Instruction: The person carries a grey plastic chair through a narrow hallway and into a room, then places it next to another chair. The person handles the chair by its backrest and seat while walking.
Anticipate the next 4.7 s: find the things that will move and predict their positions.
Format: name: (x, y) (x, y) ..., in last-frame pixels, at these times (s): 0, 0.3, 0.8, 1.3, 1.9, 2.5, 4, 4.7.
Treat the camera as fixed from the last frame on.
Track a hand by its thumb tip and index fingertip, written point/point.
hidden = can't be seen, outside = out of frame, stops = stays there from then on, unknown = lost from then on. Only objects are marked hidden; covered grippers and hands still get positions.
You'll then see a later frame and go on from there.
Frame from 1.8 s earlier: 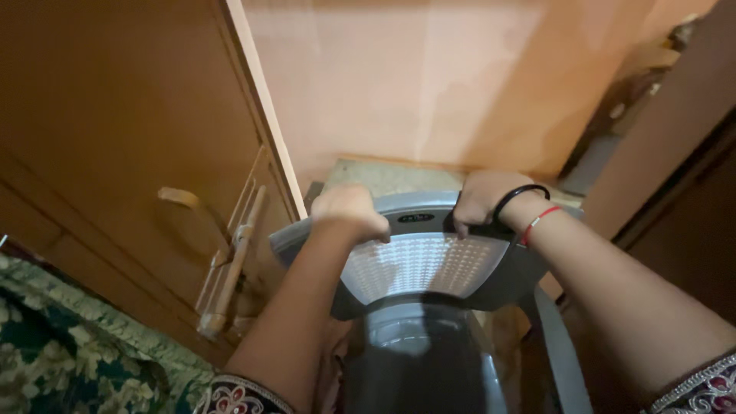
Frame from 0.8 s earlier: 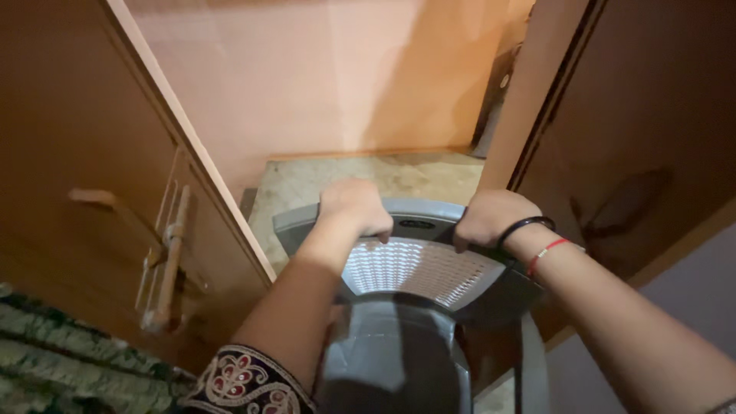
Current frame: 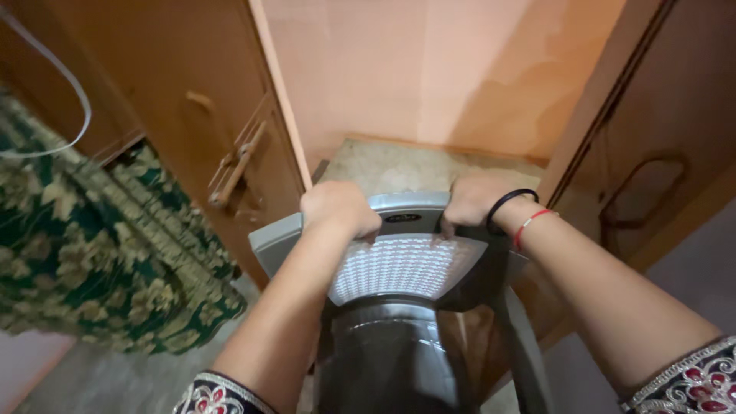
grey plastic armchair with white lattice back: (389, 301) (363, 321) (327, 342) (294, 398) outside outside outside outside
left hand: (366, 238)/(350, 219) (330, 264)/(309, 243) (303, 277)/(293, 254) (278, 312)/(279, 278) (314, 384)/(310, 337) outside outside outside
right hand: (449, 234)/(462, 216) (415, 252)/(426, 234) (391, 283)/(413, 266) (363, 357)/(398, 337) outside outside outside outside

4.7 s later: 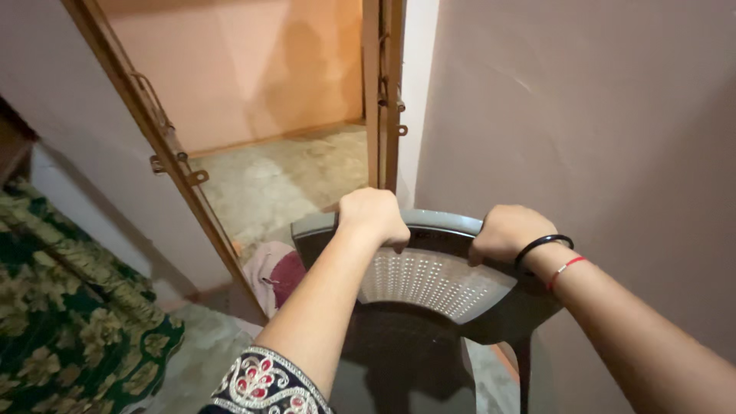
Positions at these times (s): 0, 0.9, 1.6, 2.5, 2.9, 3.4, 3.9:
grey plastic armchair with white lattice back: (416, 310) outside outside outside outside outside outside
left hand: (397, 250)/(385, 228) (355, 376)/(325, 355) outside/(298, 387) outside outside outside outside
right hand: (477, 262)/(494, 247) (445, 332)/(448, 304) outside/(449, 383) outside outside outside outside

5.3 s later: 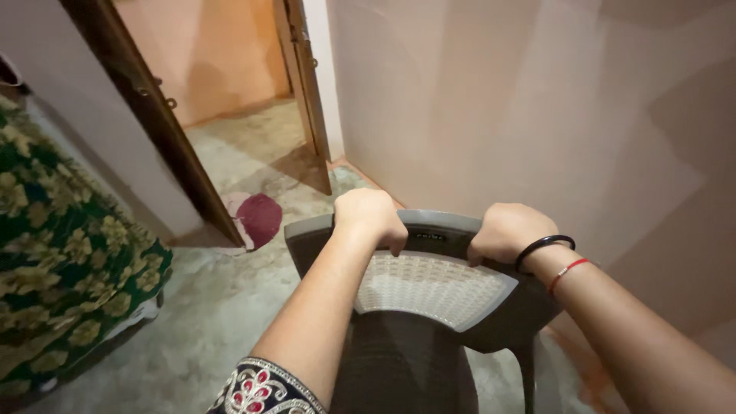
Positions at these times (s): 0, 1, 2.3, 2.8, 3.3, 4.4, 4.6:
grey plastic armchair with white lattice back: (412, 317) outside outside outside outside outside outside
left hand: (391, 252)/(379, 230) outside/(264, 401) outside outside outside outside outside
right hand: (477, 261)/(494, 251) (400, 355)/(400, 319) outside outside outside outside outside

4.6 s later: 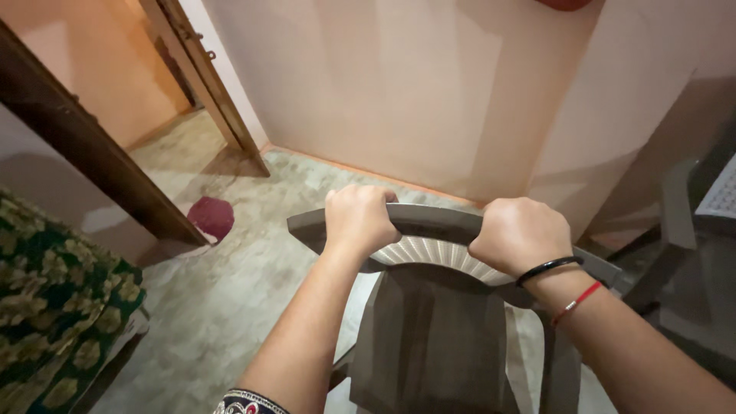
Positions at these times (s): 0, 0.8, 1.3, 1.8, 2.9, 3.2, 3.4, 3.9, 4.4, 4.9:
grey plastic armchair with white lattice back: (435, 274) (461, 194) (443, 172) (447, 158) (517, 139) (522, 137) (521, 135) (518, 142) (517, 153) (512, 166)
left hand: (388, 230)/(393, 211) (427, 147)/(432, 121) (439, 124)/(442, 98) (452, 117)/(452, 83) (497, 80)/(519, 56) (501, 85)/(519, 57) (497, 84)/(516, 58) (497, 84)/(515, 59) (495, 89)/(503, 64) (492, 108)/(480, 75)
right hand: (493, 242)/(495, 237) (503, 144)/(503, 126) (491, 129)/(510, 103) (505, 121)/(540, 98) (576, 101)/(615, 80) (591, 104)/(624, 78) (601, 101)/(626, 75) (619, 123)/(658, 105) (636, 132)/(655, 132) (621, 184)/(645, 196)

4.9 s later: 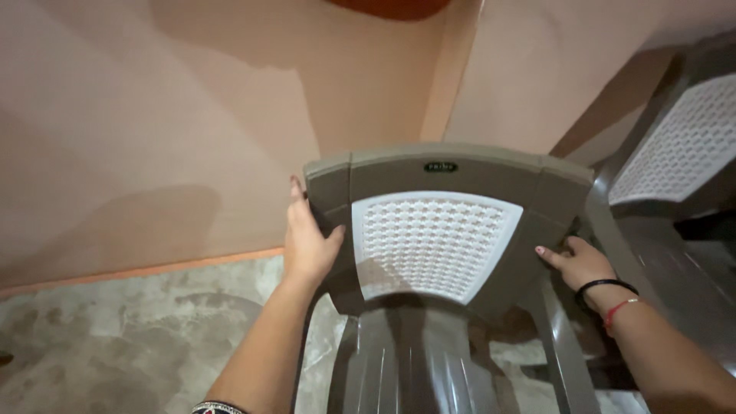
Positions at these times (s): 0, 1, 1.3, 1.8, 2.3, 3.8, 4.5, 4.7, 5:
left hand: (343, 230)/(293, 179) (311, 402)/(266, 356) outside/(247, 385) outside/(260, 374) outside/(265, 390) outside outside outside outside
right hand: (540, 251)/(562, 247) (561, 399)/(590, 351) outside/(577, 381) (567, 398)/(574, 363) outside/(578, 377) outside outside outside outside

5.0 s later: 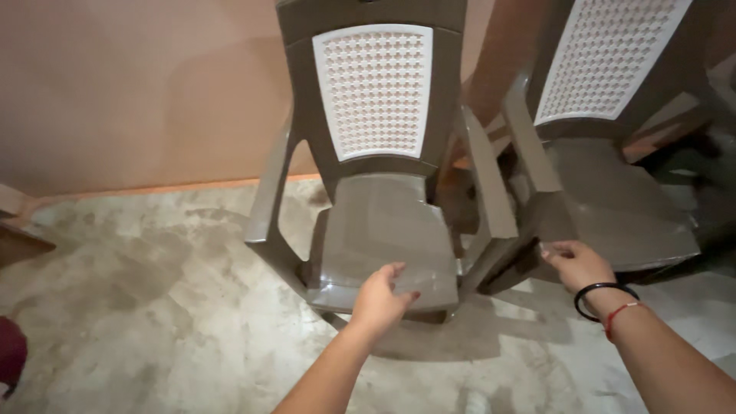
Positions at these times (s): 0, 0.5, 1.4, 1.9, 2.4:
left hand: (415, 296)/(400, 265) (494, 254)/(461, 217) (510, 241)/(492, 206) (503, 240)/(491, 207) (507, 246)/(489, 214)
right hand: (545, 255)/(555, 248) (559, 228)/(570, 219) (525, 181)/(532, 184) (524, 207)/(540, 211) (522, 205)/(553, 191)

